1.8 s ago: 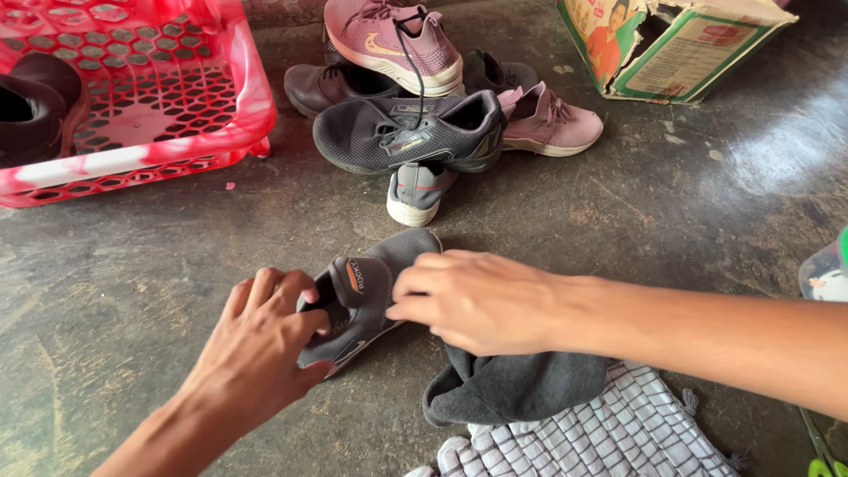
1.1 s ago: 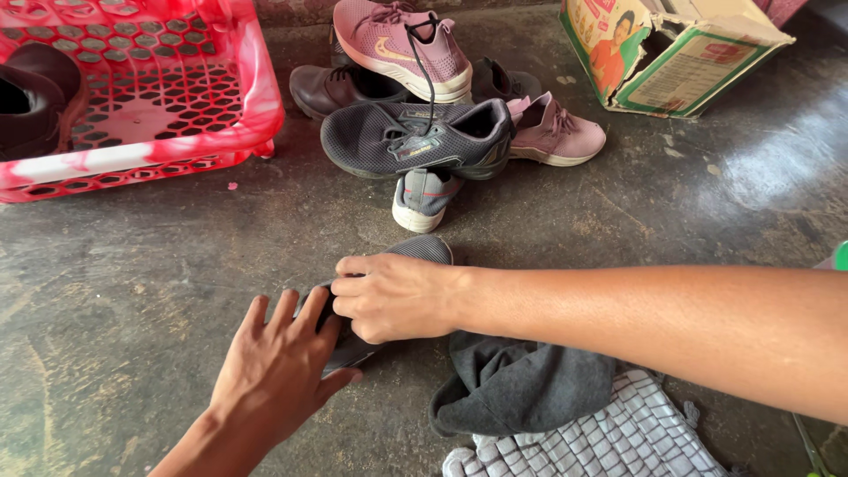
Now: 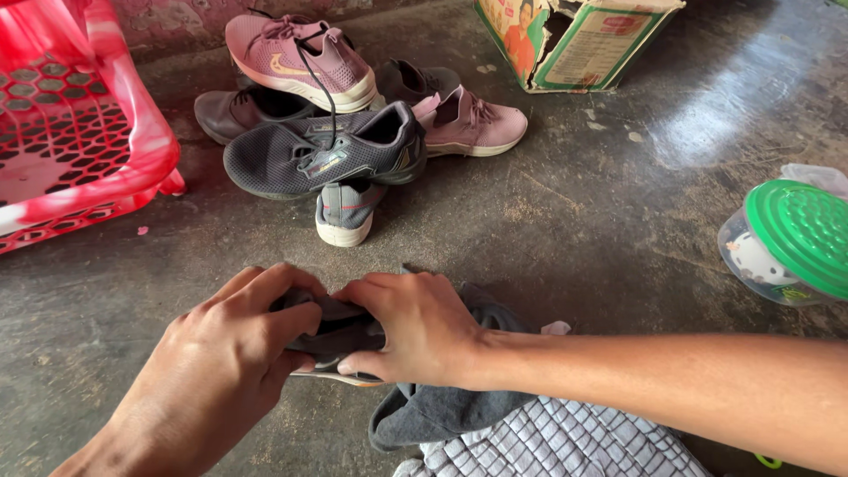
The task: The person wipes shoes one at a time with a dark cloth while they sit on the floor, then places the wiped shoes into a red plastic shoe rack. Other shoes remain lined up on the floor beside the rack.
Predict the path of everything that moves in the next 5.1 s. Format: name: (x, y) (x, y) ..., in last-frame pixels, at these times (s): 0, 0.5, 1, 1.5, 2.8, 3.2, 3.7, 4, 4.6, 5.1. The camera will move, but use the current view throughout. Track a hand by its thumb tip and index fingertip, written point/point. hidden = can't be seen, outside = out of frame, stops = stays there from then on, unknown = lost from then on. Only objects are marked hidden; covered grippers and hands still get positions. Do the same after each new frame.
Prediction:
gray slip-on shoe with orange accents: (342, 331) (330, 366) (337, 304) (324, 317) (312, 321) (323, 302) (335, 336) (344, 371) (295, 240) (278, 212)
dark gray cloth: (450, 397) (450, 397) (450, 397) (450, 397) (450, 397) (450, 397) (447, 366) (413, 342) (312, 350) (371, 339)
left hand: (303, 356)/(319, 328) (326, 346)/(317, 305) (309, 370)/(283, 305) (270, 405)/(273, 317) (265, 366)/(265, 299) (299, 355)/(292, 313) (309, 326)/(308, 334) (322, 309)/(330, 331) (210, 235)/(226, 238) (165, 229)/(205, 214)
right hand: (349, 367)/(343, 300) (365, 337)/(338, 333) (335, 356)/(298, 327) (347, 395)/(300, 364) (352, 345)/(299, 330) (463, 312)/(446, 266) (449, 304)/(431, 283) (414, 268)/(402, 237) (370, 396)/(337, 379) outside

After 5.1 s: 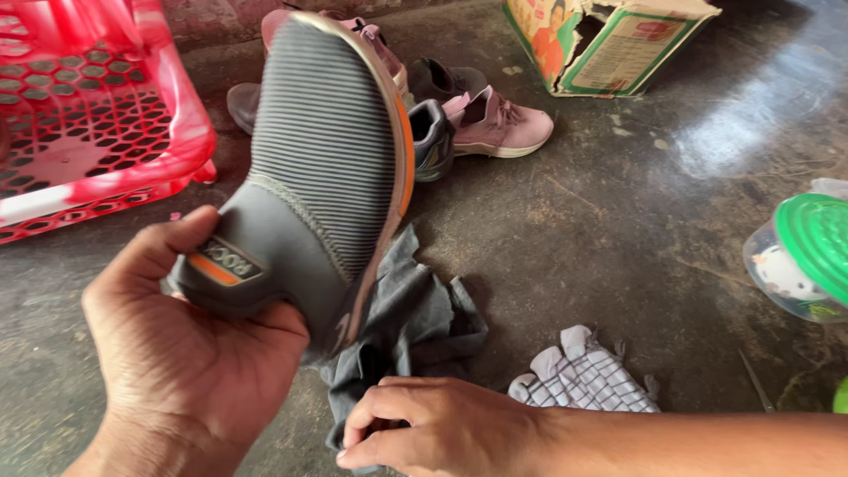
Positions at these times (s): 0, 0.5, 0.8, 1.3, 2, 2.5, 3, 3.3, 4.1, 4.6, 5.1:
gray slip-on shoe with orange accents: (311, 199) (334, 312) (309, 356) (358, 368) (343, 361) (326, 363) (289, 342) (296, 336) (315, 329) (309, 314) (302, 319)
dark gray cloth: (404, 331) (359, 269) (422, 317) (414, 351) (352, 337) (395, 347) (412, 336) (404, 335) (402, 311) (410, 321) (381, 340)
left hand: (201, 211)/(239, 198) (269, 268)/(281, 285) (310, 316)/(306, 331) (360, 396)/(343, 370) (347, 391)/(315, 375) (308, 399)/(318, 387) (362, 368)/(357, 310) (349, 342)/(361, 320) (297, 285)/(311, 277) (283, 401)/(298, 374) (367, 354)/(323, 326)
right hand: (385, 475)/(359, 468) (451, 250)/(427, 232) (426, 285)/(401, 277) (372, 281)/(355, 257) (341, 263)/(333, 250) (438, 350)/(432, 336) (455, 293)/(446, 272) (451, 286)/(439, 256) (395, 382)/(372, 363) (433, 268)/(422, 250) (402, 280)/(393, 262)

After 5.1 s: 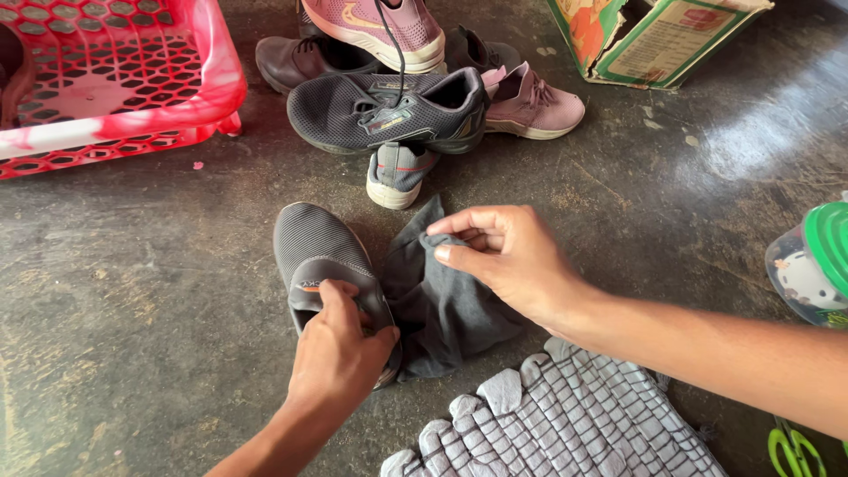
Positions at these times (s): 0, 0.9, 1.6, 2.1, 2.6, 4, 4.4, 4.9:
gray slip-on shoe with orange accents: (329, 285) (343, 232) (323, 275) (311, 281) (313, 269) (370, 209) (370, 229) (368, 190)
dark gray cloth: (444, 298) (431, 293) (447, 271) (416, 326) (464, 320) (445, 309) stops
left hand: (390, 325)/(348, 294) (306, 259)/(279, 230) (260, 294)/(284, 253) (245, 277)/(277, 233) (187, 244)/(220, 217) (186, 159)/(223, 170) (343, 267)/(330, 199) (334, 247)/(210, 172)
right hand: (437, 254)/(428, 236) (452, 257)/(439, 236) (460, 173)/(444, 154) (441, 321)/(423, 312) (519, 299)/(498, 289) (445, 247)/(339, 139) (429, 300)/(368, 153) (424, 254)/(349, 109)

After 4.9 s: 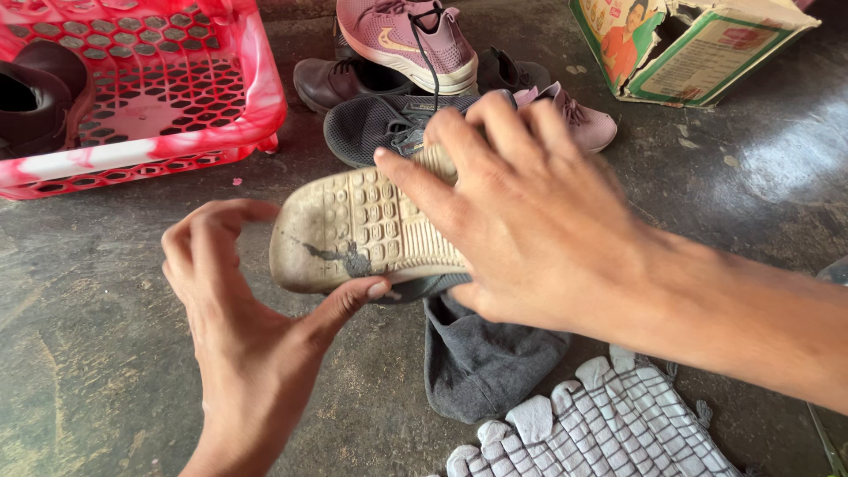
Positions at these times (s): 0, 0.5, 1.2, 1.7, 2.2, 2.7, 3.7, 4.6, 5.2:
gray slip-on shoe with orange accents: (411, 225) (408, 215) (422, 296) (418, 313) (424, 287) (424, 298) (186, 207) (160, 103) (133, 98)
left hand: (375, 281)/(260, 211) (371, 292)/(285, 199) (274, 252)/(300, 251) (356, 303)/(357, 273) (359, 297)/(348, 247) (364, 239)/(361, 244) (36, 215)/(132, 205) (139, 218)/(127, 164) (157, 212)/(140, 179)
right hand: (464, 289)/(394, 145) (465, 224)/(370, 136) (437, 347)/(411, 266) (446, 379)/(425, 247) (428, 202)/(401, 282) (454, 202)/(421, 282) (224, 234)/(278, 256) (193, 97)/(210, 143) (156, 70)/(172, 100)

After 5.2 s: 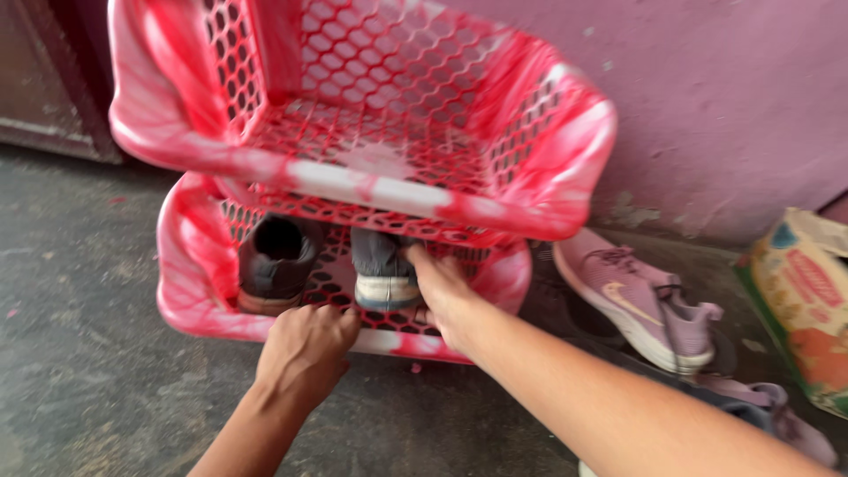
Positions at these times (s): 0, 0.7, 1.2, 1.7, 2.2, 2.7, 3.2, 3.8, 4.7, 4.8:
gray slip-on shoe with orange accents: (384, 268) (341, 275) (345, 258) (343, 245) stops
gray lace-up sneaker with white sole: outside outside outside outside outside outside outside outside (655, 443) (648, 442)
dark navy mesh sneaker: (702, 397) (702, 397) (702, 397) (702, 397) (702, 397) (702, 397) (702, 397) (702, 397) (743, 439) (736, 437)
left hand: (345, 363)/(347, 328) (345, 338)/(348, 330) (346, 326)/(340, 340) (331, 357)/(345, 303) outside/(667, 450) outside/(655, 422) outside/(591, 449) outside/(605, 461) (597, 476)/(614, 443) outside/(612, 446)
right hand: (407, 247)/(399, 265) (354, 276)/(377, 289) (361, 264)/(389, 265) (441, 420)/(431, 350) outside/(807, 414) outside outside outside (697, 436)/(675, 397) (681, 422)/(680, 413)

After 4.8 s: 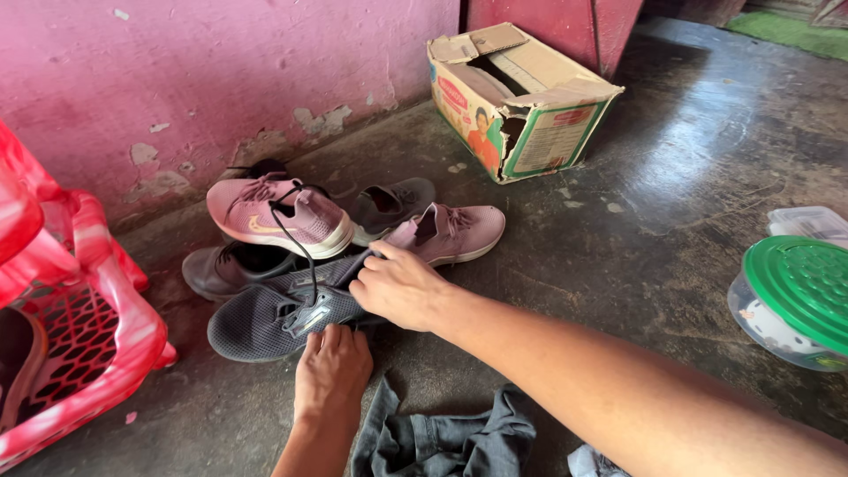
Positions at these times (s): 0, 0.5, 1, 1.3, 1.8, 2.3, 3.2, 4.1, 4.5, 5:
dark gray cloth: (444, 440) (444, 440) (444, 440) (444, 440) (444, 440) (444, 440) outside outside outside outside
gray lace-up sneaker with white sole: (347, 331) (264, 418) outside (220, 458) (241, 454) (231, 450) outside outside outside outside
dark navy mesh sneaker: (311, 310) (325, 321) (510, 459) (510, 459) (467, 383) (450, 343) (449, 317) stops
left hand: (340, 388)/(346, 348) (231, 476)/(245, 457) outside outside outside/(250, 456) outside/(262, 450) outside (315, 466)/(326, 463) (330, 462)/(343, 468) outside
right hand: (374, 295)/(371, 289) (409, 336)/(397, 307) (483, 274)/(486, 275) (470, 332)/(473, 328) (490, 373)/(454, 318) (469, 329)/(444, 290) (422, 462)/(431, 441) (477, 465)/(490, 455) outside/(441, 476) outside

